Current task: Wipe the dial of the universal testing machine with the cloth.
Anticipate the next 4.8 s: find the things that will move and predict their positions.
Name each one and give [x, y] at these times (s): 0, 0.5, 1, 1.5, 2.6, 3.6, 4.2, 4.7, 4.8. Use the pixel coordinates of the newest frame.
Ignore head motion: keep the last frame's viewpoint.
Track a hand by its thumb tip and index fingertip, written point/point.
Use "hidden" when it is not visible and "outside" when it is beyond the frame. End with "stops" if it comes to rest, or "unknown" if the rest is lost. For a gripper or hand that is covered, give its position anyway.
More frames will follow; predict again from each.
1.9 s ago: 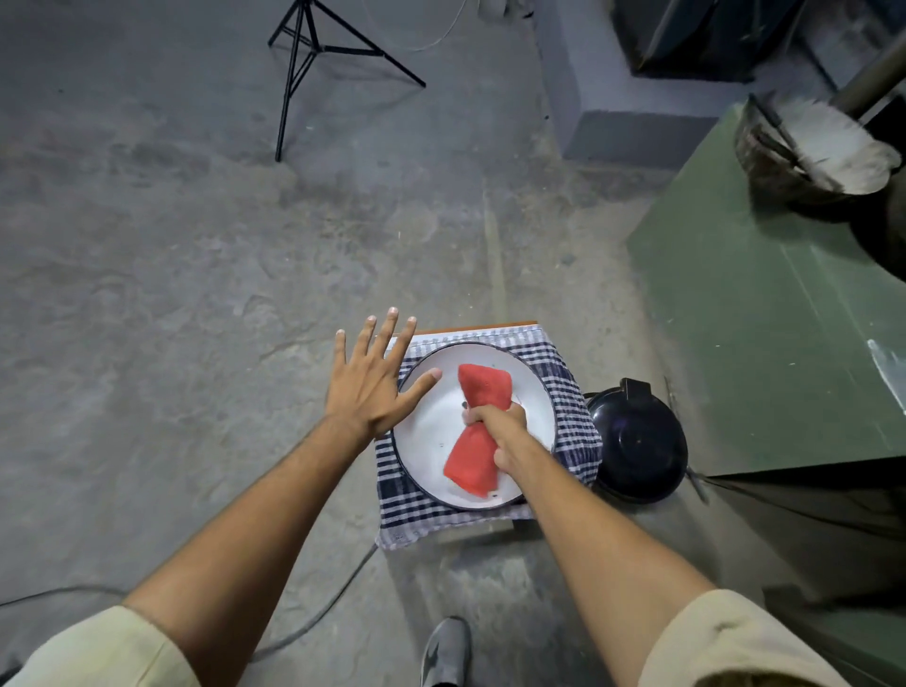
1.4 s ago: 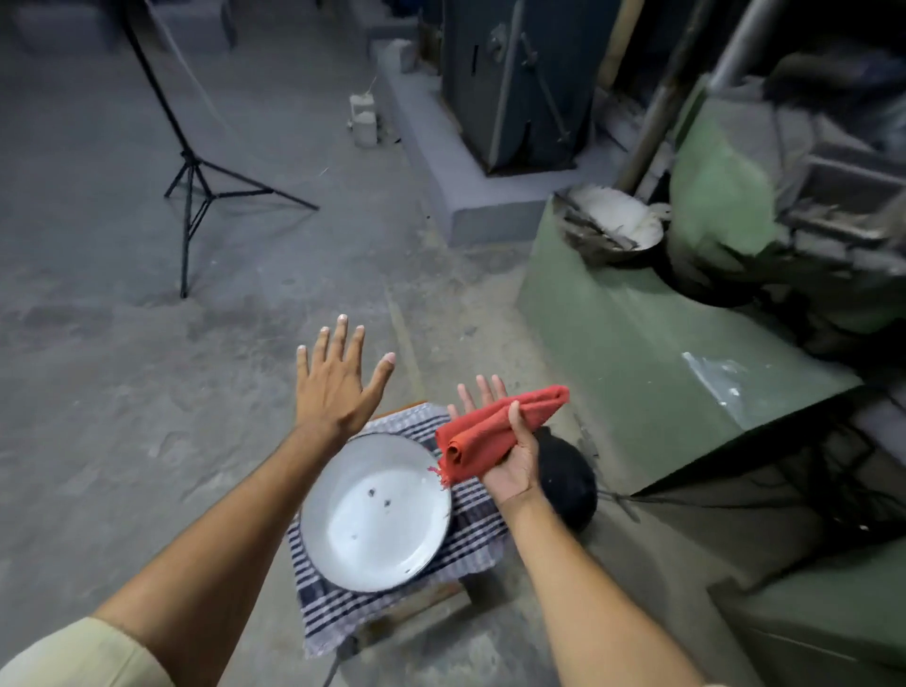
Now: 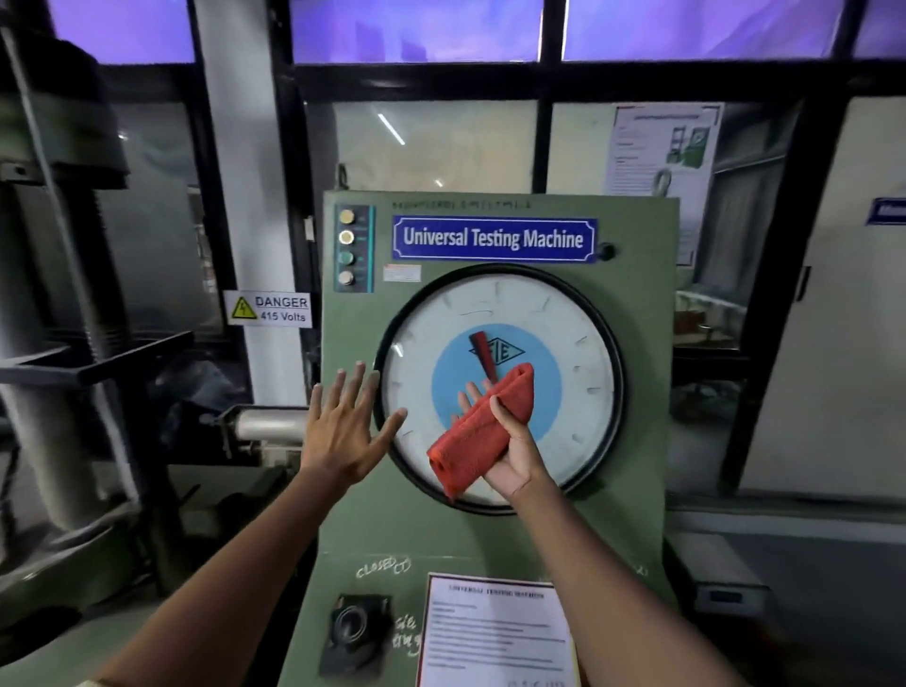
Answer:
red cloth: [480, 431] [567, 340] [539, 339] [539, 329] [511, 330] [491, 324] [500, 345] [503, 343] [499, 335]
left hand: [404, 406]/[377, 367] [445, 337]/[424, 307] [447, 347]/[426, 307] [444, 349]/[421, 308] [443, 353]/[417, 312] [442, 354]/[417, 310] [445, 358]/[417, 311] [450, 365]/[416, 311] [451, 364]/[416, 311]
right hand: [486, 401]/[482, 384] [554, 328]/[569, 329] [500, 322]/[544, 301] [506, 303]/[544, 286] [474, 321]/[503, 291] [451, 323]/[474, 288] [463, 345]/[470, 309] [466, 345]/[475, 308] [458, 332]/[468, 296]

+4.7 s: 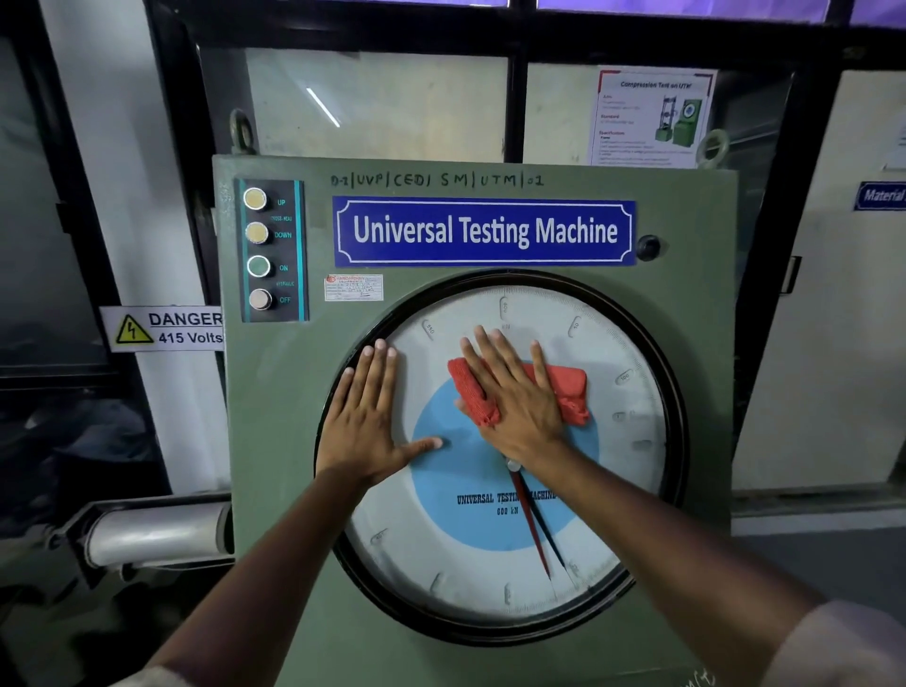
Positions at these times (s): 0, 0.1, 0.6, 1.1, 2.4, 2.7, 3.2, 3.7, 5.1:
red cloth: [520, 391] [513, 379] [502, 368] [485, 398] [510, 381] [571, 371] [647, 448] [507, 361] [534, 293]
right hand: [462, 396]/[474, 339] [450, 376]/[462, 321] [445, 367]/[462, 312] [424, 420]/[431, 347] [449, 375]/[481, 319] [524, 351]/[559, 305] [623, 402]/[669, 398] [443, 343]/[481, 292] [457, 270]/[502, 222]

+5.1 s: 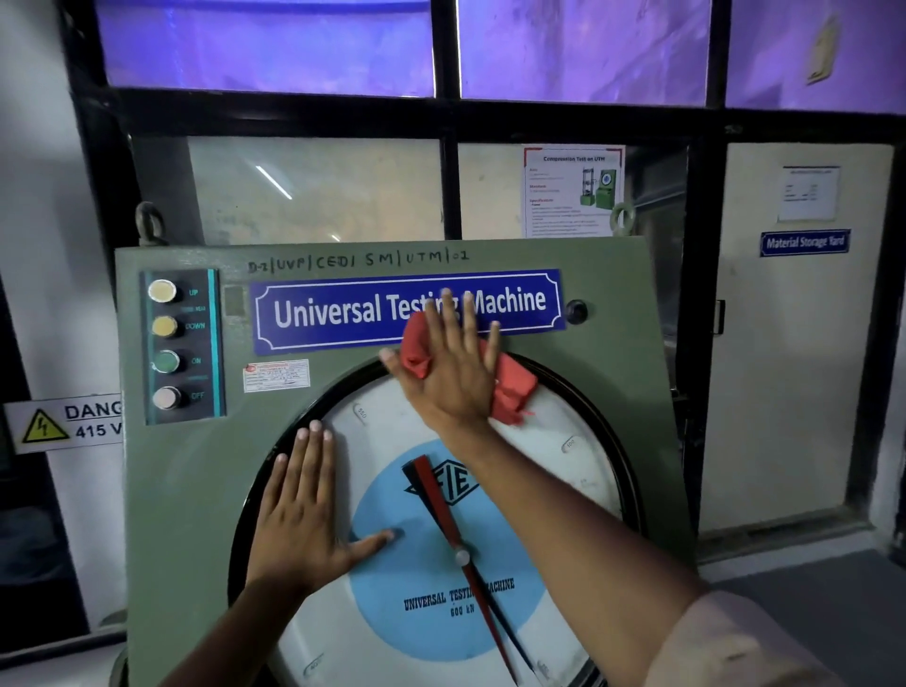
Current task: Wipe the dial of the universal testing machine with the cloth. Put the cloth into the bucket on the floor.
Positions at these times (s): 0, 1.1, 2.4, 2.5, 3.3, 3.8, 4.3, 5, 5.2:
red cloth: [466, 368] [445, 374] [530, 412] [489, 417] [479, 479] [538, 412] [231, 543] hidden hidden
left hand: [394, 529]/[322, 434] [394, 527]/[324, 431] [393, 530]/[324, 433] [393, 529]/[323, 432] [395, 530]/[322, 434] [388, 462]/[312, 350] [107, 602]/outside unknown
right hand: [382, 352]/[428, 299] [374, 351]/[397, 324] [479, 382]/[525, 344] [432, 395]/[467, 346] [437, 515]/[420, 442] [508, 375]/[511, 303] [180, 475]/[187, 367] unknown

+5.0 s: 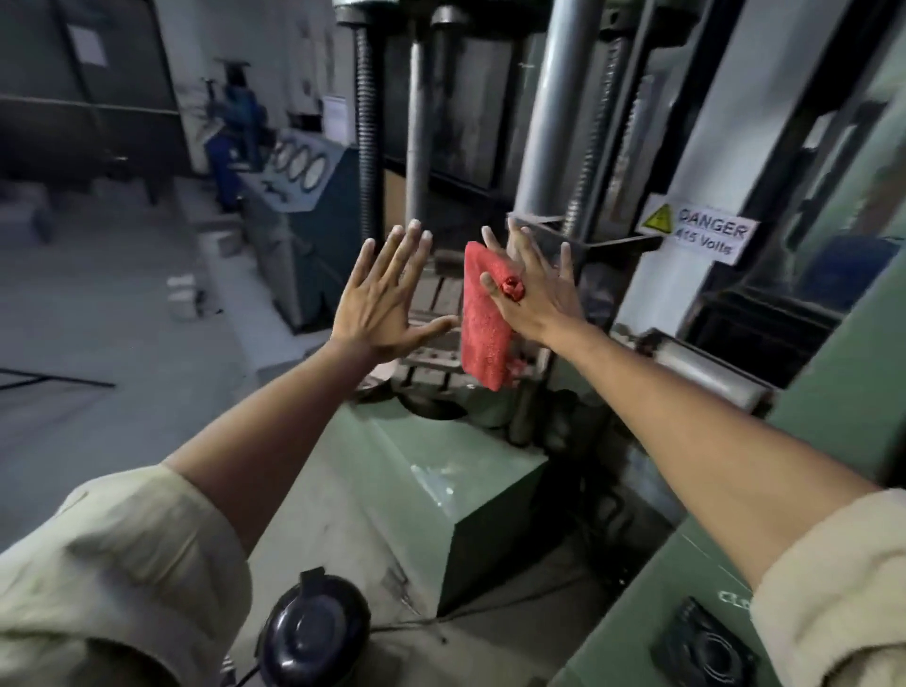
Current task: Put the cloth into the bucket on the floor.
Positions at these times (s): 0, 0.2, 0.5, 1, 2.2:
red cloth: [487, 314] [416, 325] [351, 348] [333, 380] [307, 567]
left hand: [445, 319]/[410, 238] [371, 339]/[334, 268] [311, 355]/[270, 293] [283, 384]/[247, 337] [277, 565]/[249, 533]
right hand: [473, 277]/[478, 234] [400, 293]/[404, 254] [338, 316]/[339, 281] [318, 358]/[318, 331] [314, 568]/[304, 545]

